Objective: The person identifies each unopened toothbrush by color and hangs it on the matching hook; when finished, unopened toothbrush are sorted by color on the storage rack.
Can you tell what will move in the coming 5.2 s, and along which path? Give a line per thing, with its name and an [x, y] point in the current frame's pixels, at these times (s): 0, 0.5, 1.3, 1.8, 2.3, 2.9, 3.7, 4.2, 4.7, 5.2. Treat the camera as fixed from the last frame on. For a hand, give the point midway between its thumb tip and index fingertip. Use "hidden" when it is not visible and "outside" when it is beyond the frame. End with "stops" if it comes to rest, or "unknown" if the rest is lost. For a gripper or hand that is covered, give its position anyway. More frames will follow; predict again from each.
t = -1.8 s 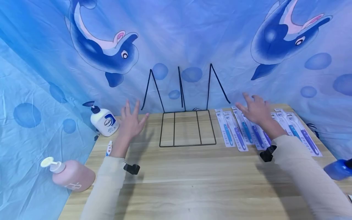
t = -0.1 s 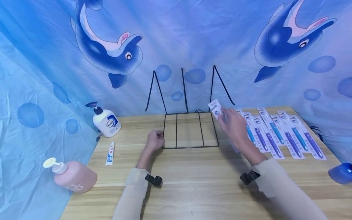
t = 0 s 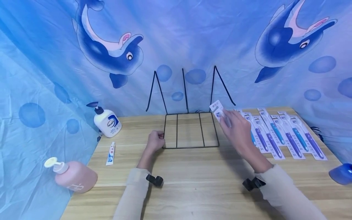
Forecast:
blue toothbrush pack: [225, 123] [208, 125] [193, 107] [184, 95] [183, 90] stops
purple toothbrush pack: [239, 112] [239, 112] [239, 112] [239, 112] [239, 112] [239, 112] [234, 133] [237, 120] [249, 114] [249, 125]
right hand: [219, 114] [202, 119] [188, 103] [182, 85] [181, 81] [212, 100] [233, 122] [236, 109] [246, 99] [247, 111]

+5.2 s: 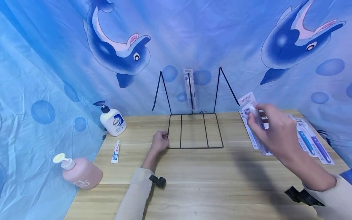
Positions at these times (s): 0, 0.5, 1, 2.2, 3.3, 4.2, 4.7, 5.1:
purple toothbrush pack: [256, 123] [247, 125] [226, 101] [217, 88] stops
blue toothbrush pack: [250, 132] [250, 132] [250, 132] [250, 132] [248, 128] [257, 110] [252, 109] [214, 121]
right hand: [253, 111] [243, 113] [228, 94] [224, 86] [246, 121] [256, 97] [250, 96] [212, 114]

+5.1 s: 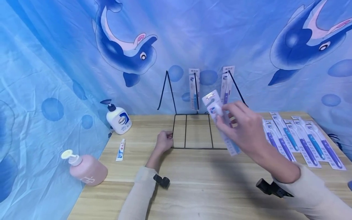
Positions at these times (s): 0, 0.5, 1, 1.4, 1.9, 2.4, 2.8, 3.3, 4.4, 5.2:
blue toothbrush pack: [222, 123] [208, 128] [200, 107] [195, 95] stops
purple toothbrush pack: [269, 135] [269, 135] [269, 135] [269, 135] [269, 135] [269, 135] [269, 135] [265, 134] [274, 110] [256, 126]
right hand: [219, 115] [204, 121] [197, 102] [194, 89] [194, 87] [219, 103] [259, 115] [264, 126] [268, 101] [253, 118]

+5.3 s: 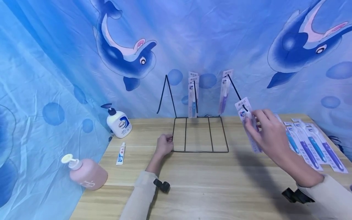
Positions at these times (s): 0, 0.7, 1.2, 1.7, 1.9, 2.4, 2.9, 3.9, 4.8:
purple toothbrush pack: [250, 125] [229, 98] [226, 95] stops
purple toothbrush pack: [276, 146] [276, 146] [276, 146] [276, 146] [276, 146] [280, 143] [278, 135] [268, 123] [245, 123]
right hand: [249, 119] [230, 92] [226, 87] [244, 102] [262, 109] [274, 133] [275, 124] [265, 113] [243, 115]

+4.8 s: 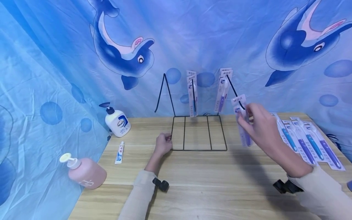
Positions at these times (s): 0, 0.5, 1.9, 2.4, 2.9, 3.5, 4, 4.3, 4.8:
purple toothbrush pack: [243, 121] [228, 97] [223, 95] stops
blue toothbrush pack: [286, 133] [286, 133] [286, 133] [280, 131] [283, 124] [289, 107] [245, 115] [215, 123] [204, 122]
right hand: [241, 114] [229, 93] [279, 110] [280, 123] [281, 113] [287, 89] [243, 103] [212, 117] [199, 118]

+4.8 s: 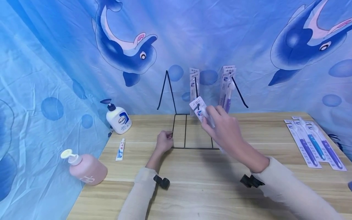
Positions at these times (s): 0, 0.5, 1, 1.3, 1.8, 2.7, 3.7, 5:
blue toothbrush pack: [208, 121] [198, 102] [196, 94] stops
purple toothbrush pack: [303, 144] [303, 144] [303, 144] [303, 144] [303, 144] [300, 141] [298, 118] [239, 105]
right hand: [202, 117] [195, 96] [193, 88] [195, 93] [256, 109] [301, 132] [291, 103] [238, 101]

